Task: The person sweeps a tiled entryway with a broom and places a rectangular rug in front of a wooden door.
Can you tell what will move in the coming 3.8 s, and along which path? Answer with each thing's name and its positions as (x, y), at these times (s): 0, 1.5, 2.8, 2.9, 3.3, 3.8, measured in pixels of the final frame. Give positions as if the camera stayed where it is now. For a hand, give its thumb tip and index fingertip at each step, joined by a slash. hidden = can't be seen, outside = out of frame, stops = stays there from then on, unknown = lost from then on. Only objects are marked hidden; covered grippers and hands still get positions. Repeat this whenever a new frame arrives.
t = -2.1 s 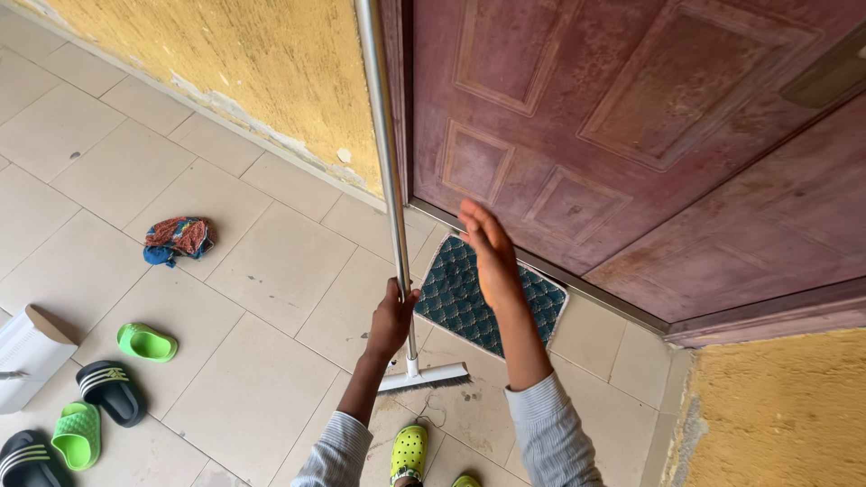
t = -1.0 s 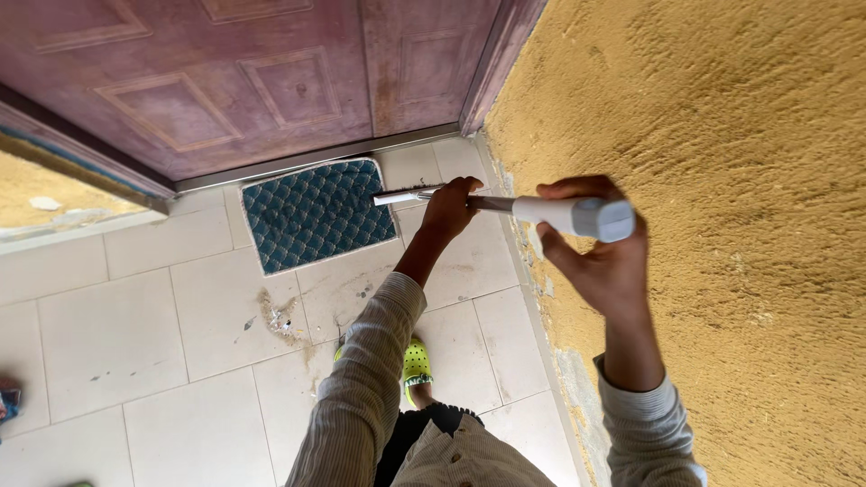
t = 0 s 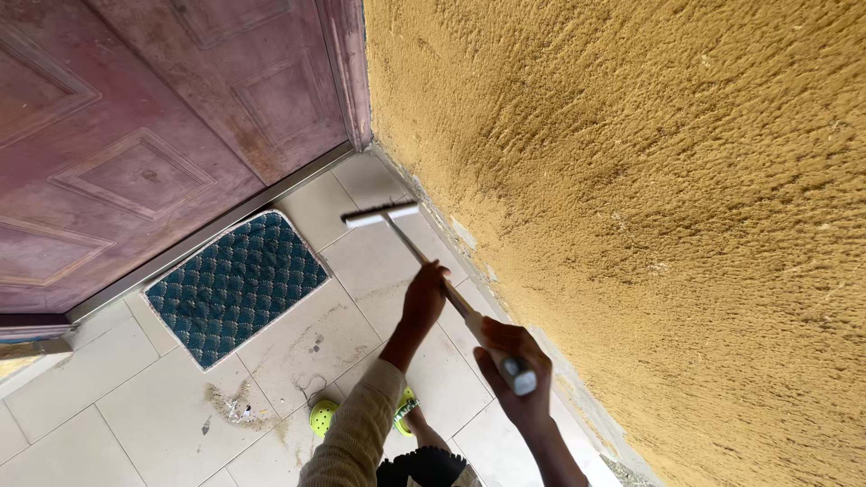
long-handled white broom: (422, 260) (371, 378) outside outside outside outside
left hand: (444, 280)/(447, 271) (403, 380)/(399, 359) (353, 472)/(344, 460) (348, 479)/(337, 467) outside outside
right hand: (475, 351)/(483, 338) outside outside outside outside outside

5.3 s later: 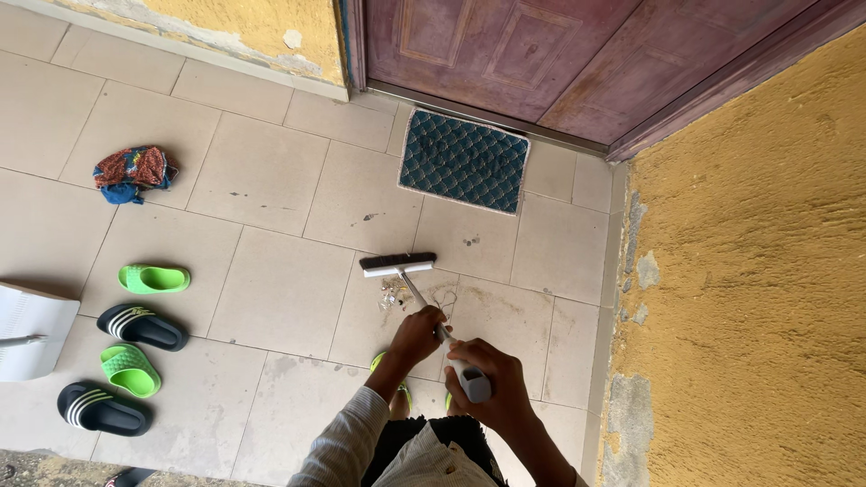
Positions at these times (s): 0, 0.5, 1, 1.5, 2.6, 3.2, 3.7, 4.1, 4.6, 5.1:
long-handled white broom: (421, 302) (396, 240) (410, 275) (465, 296) (597, 320) (644, 302) (709, 316) (656, 246) (680, 324) (690, 256)
left hand: (448, 331)/(441, 324) (418, 260)/(414, 254) (432, 312)/(427, 303) (489, 331)/(485, 328) (592, 364)/(583, 355) (603, 345)/(613, 331) (671, 355)/(678, 358) (612, 271)/(620, 273) (640, 362)/(648, 362) (652, 293)/(659, 291)
right hand: (449, 375)/(451, 354) (417, 325)/(419, 311) (436, 374)/(436, 361) (508, 367)/(513, 344) (661, 408)/(671, 386) (692, 394)/(700, 378) (786, 409)/(808, 392) (669, 326)/(687, 313) (736, 403)/(750, 391) (730, 320)/(750, 307)

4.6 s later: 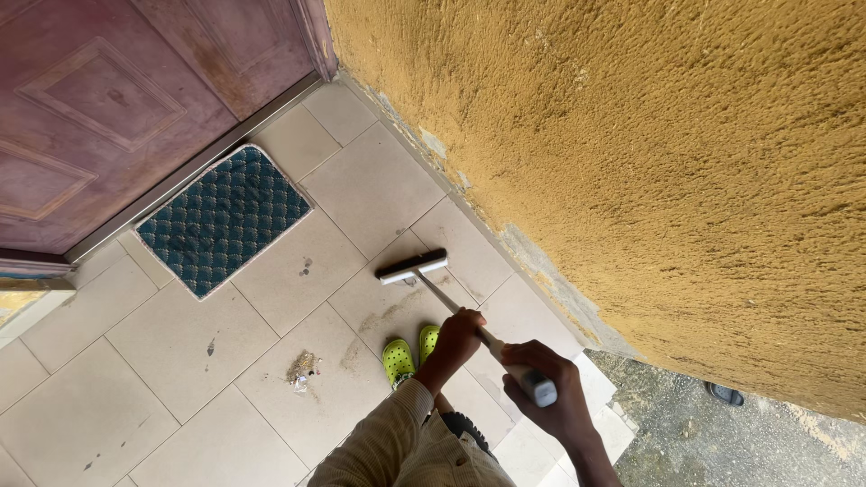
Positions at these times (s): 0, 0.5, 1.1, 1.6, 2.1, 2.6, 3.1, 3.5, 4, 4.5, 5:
long-handled white broom: (451, 304) (390, 264) (391, 283) (403, 235) (417, 222) (519, 280) (446, 224) (471, 261) (481, 368) (362, 438) outside
left hand: (477, 330)/(482, 323) (424, 283)/(425, 278) (438, 306)/(432, 300) (443, 256)/(437, 250) (437, 250)/(434, 233) (551, 308)/(547, 301) (463, 251)/(463, 235) (499, 278)/(497, 278) (533, 339)/(521, 341) (406, 407)/(398, 400) (477, 468)/(471, 461)
right hand: (506, 381)/(506, 359) (427, 341)/(427, 316) (438, 342)/(434, 324) (450, 286)/(449, 263) (468, 295)/(466, 277) (606, 324)/(603, 299) (500, 277)/(502, 258) (536, 301)/(531, 281) (543, 377)/(545, 363) outside outside

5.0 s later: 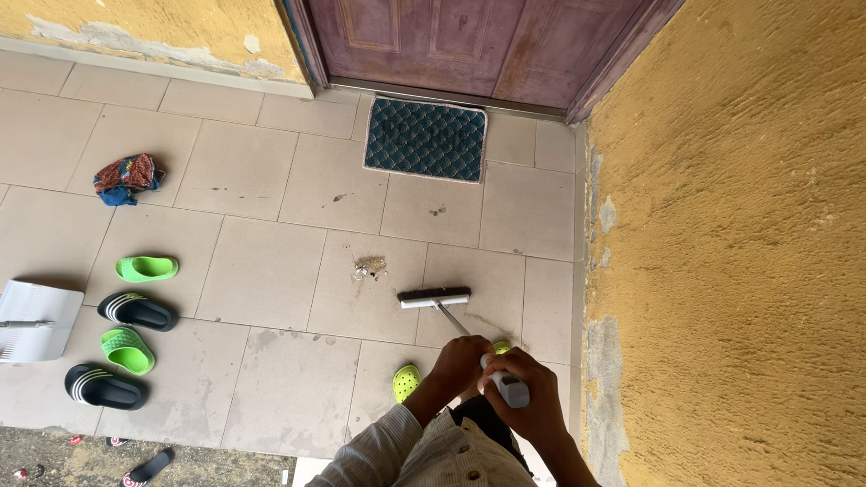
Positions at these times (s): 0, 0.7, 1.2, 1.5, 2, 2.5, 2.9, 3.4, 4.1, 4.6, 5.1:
long-handled white broom: (461, 330) (413, 280) (423, 355) (423, 356) (369, 286) (400, 354) (412, 308) (403, 266) (421, 349) (367, 298) (414, 323)
left hand: (490, 363)/(489, 356) (431, 307)/(433, 298) (461, 383)/(457, 374) (473, 384)/(472, 367) (391, 306)/(394, 298) (444, 375)/(445, 366) (452, 337)/(454, 324) (423, 298)/(428, 286) (459, 364)/(461, 349) (391, 314)/(395, 301) (448, 342)/(444, 337)
right hand: (486, 383)/(489, 369) (420, 340)/(419, 328) (457, 426)/(454, 414) (465, 417)/(463, 402) (383, 350)/(380, 335) (448, 408)/(448, 393) (448, 369)/(447, 354) (417, 328)/(417, 315) (451, 382)/(460, 370) (383, 367)/(386, 358) (456, 393)/(448, 372)

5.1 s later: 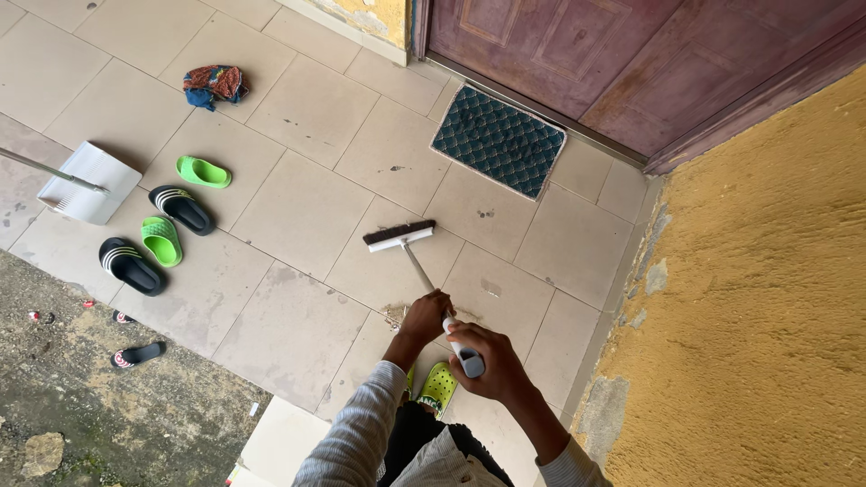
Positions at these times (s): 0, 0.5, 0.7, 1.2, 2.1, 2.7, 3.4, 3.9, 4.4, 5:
long-handled white broom: (428, 284) (458, 319) (426, 283) (353, 273) (259, 261) (252, 273) (279, 299) (266, 313) (340, 358) (244, 352)
left hand: (450, 316)/(448, 311) (492, 348)/(491, 339) (458, 304)/(455, 295) (388, 295)/(376, 284) (316, 275)/(318, 261) (299, 293)/(296, 289) (337, 301)/(337, 294) (308, 323)/(306, 313) (384, 346)/(378, 335) (289, 350)/(282, 335)
right hand: (452, 359)/(450, 337) (514, 385)/(512, 359) (473, 357)/(470, 331) (384, 342)/(377, 324) (292, 319)/(285, 301) (281, 330)/(274, 314) (320, 361)/(312, 342) (306, 368)/(295, 351) (383, 376)/(371, 364) (292, 411)/(281, 391)

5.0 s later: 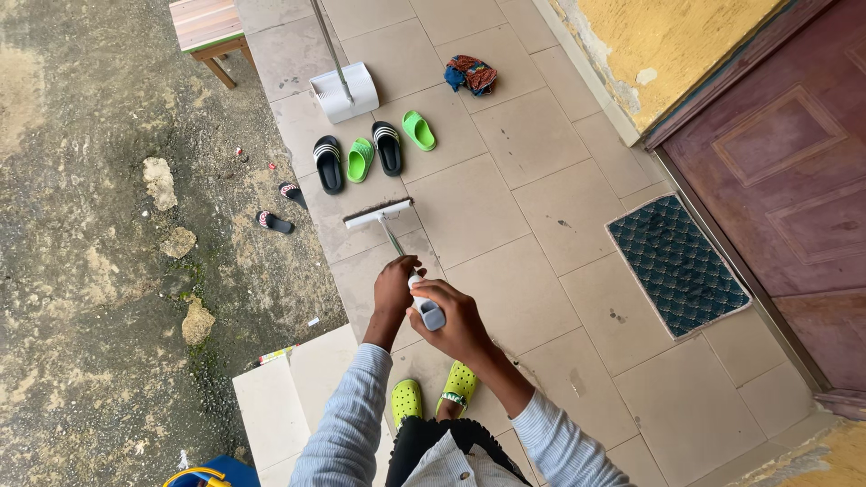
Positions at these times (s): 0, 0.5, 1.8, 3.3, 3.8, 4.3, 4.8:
long-handled white broom: (399, 250) (378, 299) (400, 294) (522, 367) (580, 374) (585, 355) (605, 450)
left hand: (414, 278)/(418, 264) (412, 326)/(403, 316) (420, 331)/(430, 323) (524, 415)/(525, 402) (578, 428)/(611, 425) (549, 393)/(564, 385) outside
right hand: (412, 312)/(416, 292) (399, 373)/(396, 353) (398, 372)/(399, 358) (530, 447)/(535, 434) (606, 469)/(623, 459) (553, 414)/(566, 410) outside

